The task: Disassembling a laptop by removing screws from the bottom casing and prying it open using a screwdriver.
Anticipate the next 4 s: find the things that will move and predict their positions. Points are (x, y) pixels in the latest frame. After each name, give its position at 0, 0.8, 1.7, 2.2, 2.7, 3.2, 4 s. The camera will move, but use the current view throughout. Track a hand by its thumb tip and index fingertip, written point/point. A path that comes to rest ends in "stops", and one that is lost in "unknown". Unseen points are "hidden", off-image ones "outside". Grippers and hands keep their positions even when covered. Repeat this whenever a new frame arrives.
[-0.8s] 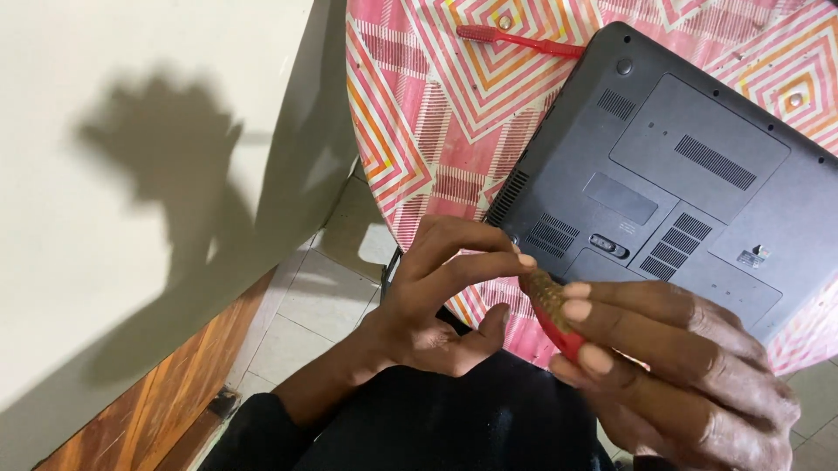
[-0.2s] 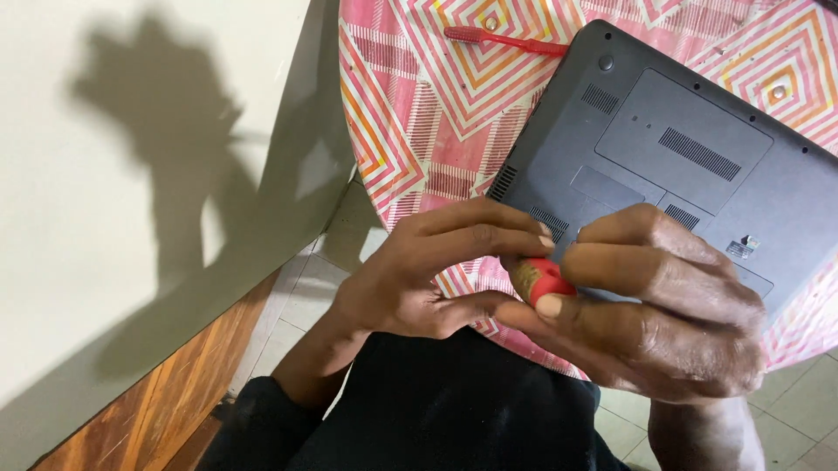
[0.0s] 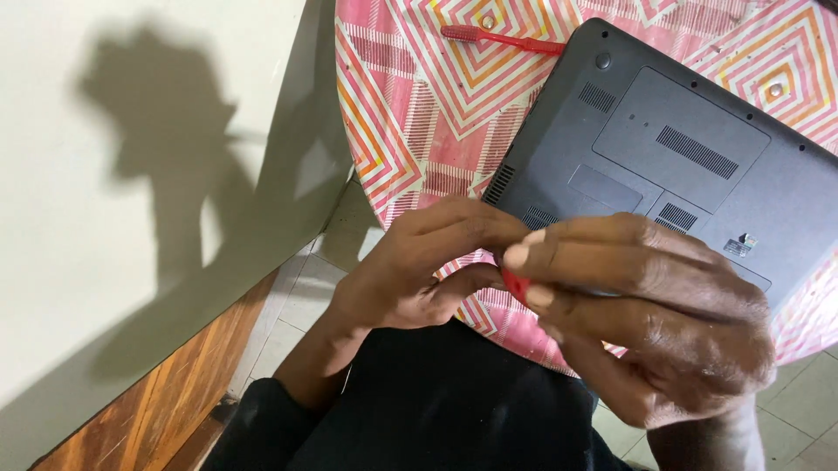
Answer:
red and olive-handled screwdriver: (517, 279) (514, 276) (512, 267) (517, 265) (523, 266) (508, 269) (637, 313)
left hand: (511, 274)/(530, 243) (510, 274)/(540, 241) (514, 272)/(530, 244) (518, 270)/(547, 249) (514, 266)/(543, 244) (496, 255)/(529, 236) (456, 224)/(473, 210)
right hand: (520, 315)/(547, 313) (514, 319)/(530, 308) (502, 316)/(533, 291) (490, 338)/(535, 294) (509, 320)/(546, 303) (510, 302)/(536, 296) (713, 383)/(776, 344)

